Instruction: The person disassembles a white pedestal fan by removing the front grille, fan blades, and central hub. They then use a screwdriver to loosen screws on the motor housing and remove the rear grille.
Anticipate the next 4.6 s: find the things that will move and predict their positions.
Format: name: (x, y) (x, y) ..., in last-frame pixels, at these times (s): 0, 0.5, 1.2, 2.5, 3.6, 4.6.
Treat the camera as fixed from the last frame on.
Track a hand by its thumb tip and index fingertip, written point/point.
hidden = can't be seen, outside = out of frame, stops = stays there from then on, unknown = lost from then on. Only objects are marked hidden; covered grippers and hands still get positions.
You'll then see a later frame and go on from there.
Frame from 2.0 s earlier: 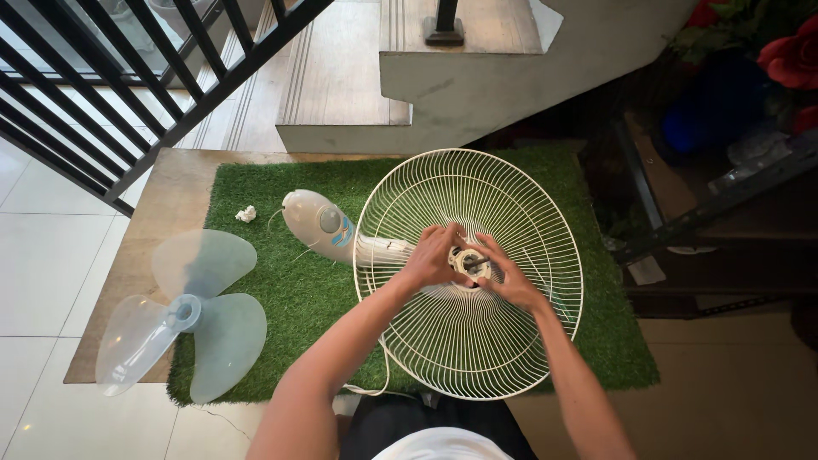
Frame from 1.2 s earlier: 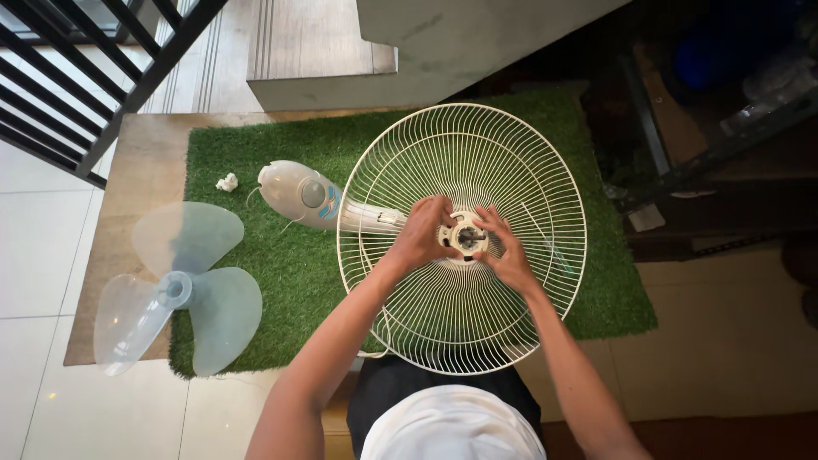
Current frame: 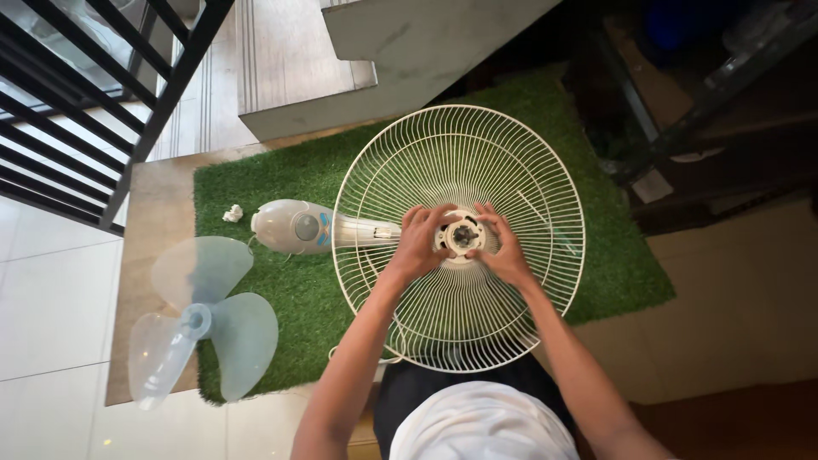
right hand: (464, 256)/(471, 223) (475, 237)/(470, 213) (466, 254)/(469, 216) (495, 218)/(489, 205) (528, 198)/(528, 172) (478, 251)/(483, 226)

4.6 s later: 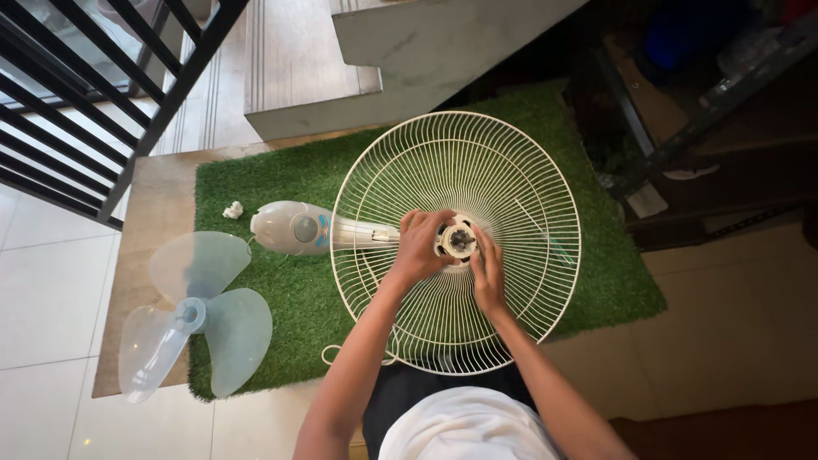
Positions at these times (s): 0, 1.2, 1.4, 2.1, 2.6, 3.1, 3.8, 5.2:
left hand: (456, 264)/(453, 213) (463, 273)/(459, 222) (466, 271)/(455, 226) (464, 274)/(465, 224) stops
right hand: (474, 252)/(479, 227) (464, 266)/(480, 232) stops

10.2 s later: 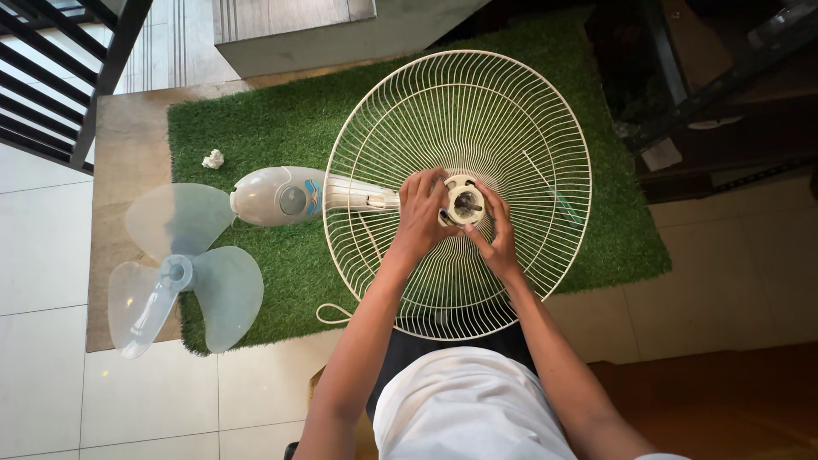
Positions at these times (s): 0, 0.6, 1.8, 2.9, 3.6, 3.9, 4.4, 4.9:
white plastic ring nut: (465, 203) (465, 201) (469, 208) (365, 243) (216, 282) (196, 266) (226, 240) (226, 240)
white fan body with motor housing: (359, 194) (359, 194) (359, 194) (348, 200) (346, 214) (347, 217) (349, 211) (351, 201)
left hand: (460, 235)/(452, 184) (459, 235)/(457, 177) (459, 234)/(468, 190) (383, 268)/(327, 238) (237, 286)/(196, 294) (216, 270)/(175, 277) (283, 266)/(255, 262) (369, 254)/(343, 217)
right hand: (465, 226)/(481, 185) (467, 224)/(482, 183) (462, 223)/(478, 185) (450, 227)/(474, 177) (449, 233)/(472, 184) (448, 233)/(471, 184) (446, 223)/(472, 181) (455, 232)/(487, 184)

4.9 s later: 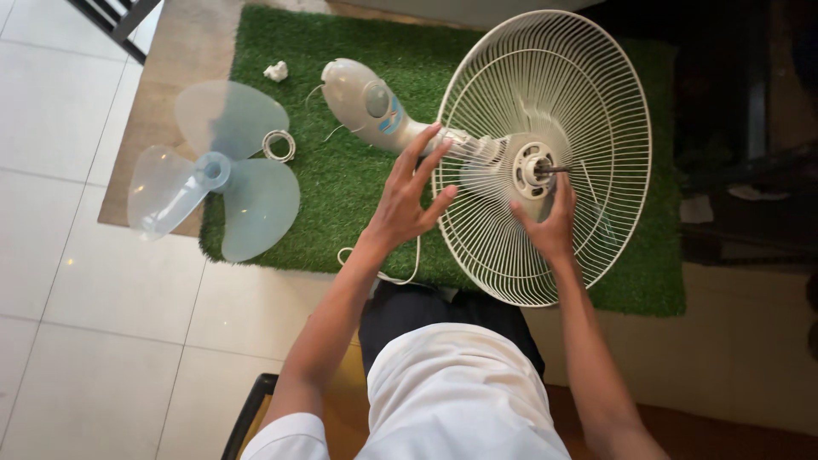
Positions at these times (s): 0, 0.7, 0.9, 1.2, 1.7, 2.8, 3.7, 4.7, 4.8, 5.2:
white wire fan grille: (539, 164) (552, 166) (549, 161) (548, 159) (564, 149) (543, 61) (179, 21) (217, 59) stops
white fan body with motor housing: (435, 139) (444, 142) (437, 140) (437, 142) (440, 139) (423, 182) (422, 169) (419, 149) (423, 149) (422, 165)
left hand: (452, 188)/(446, 142) (498, 181)/(508, 136) (499, 180)/(507, 138) (503, 180)/(505, 139) (505, 183)/(507, 139) (462, 245)/(463, 205) (447, 221)/(452, 196) (447, 231)/(446, 196) stops
right hand: (513, 206)/(560, 170) (516, 289)/(501, 264) (515, 289)/(501, 266) (508, 280)/(505, 275) (538, 281)/(530, 278) (589, 234)/(667, 190) (299, 35)/(297, 27) (320, 90)/(325, 93) (336, 79)/(338, 79) (486, 200)/(501, 179)

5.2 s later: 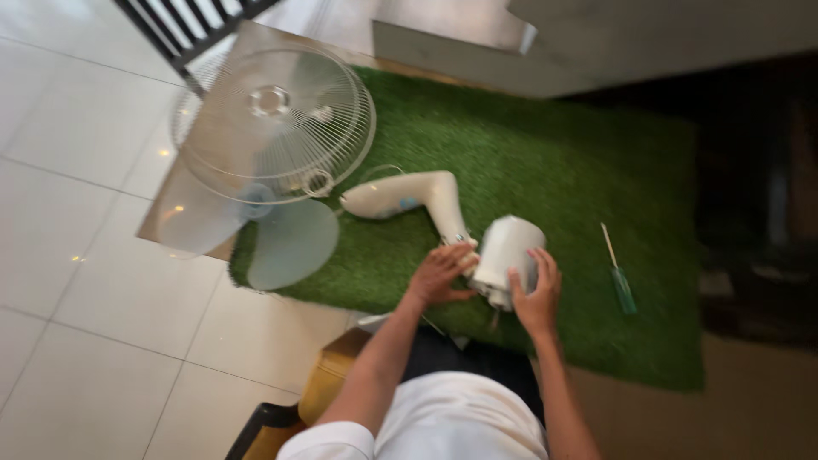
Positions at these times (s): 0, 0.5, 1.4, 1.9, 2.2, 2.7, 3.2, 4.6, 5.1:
white fan body with motor housing: (452, 230) (458, 231) (487, 208) (496, 207) (497, 207) (492, 206) stops
green-handled screwdriver: (617, 270) (617, 270) (617, 270) (610, 265) (609, 272) (666, 337) (620, 319) (610, 295) (614, 296)
left hand: (474, 292)/(478, 257) (476, 287)/(479, 249) (554, 304)/(562, 229) (554, 303)/(562, 229) (552, 307)/(564, 222) stops
right hand: (511, 269)/(528, 250) (520, 289)/(538, 282) (596, 271)/(578, 271) (608, 293)/(621, 291) (601, 294)/(617, 294) (708, 353)/(709, 340) (644, 335)/(656, 328) (639, 278)/(641, 304) (623, 309)/(639, 297)

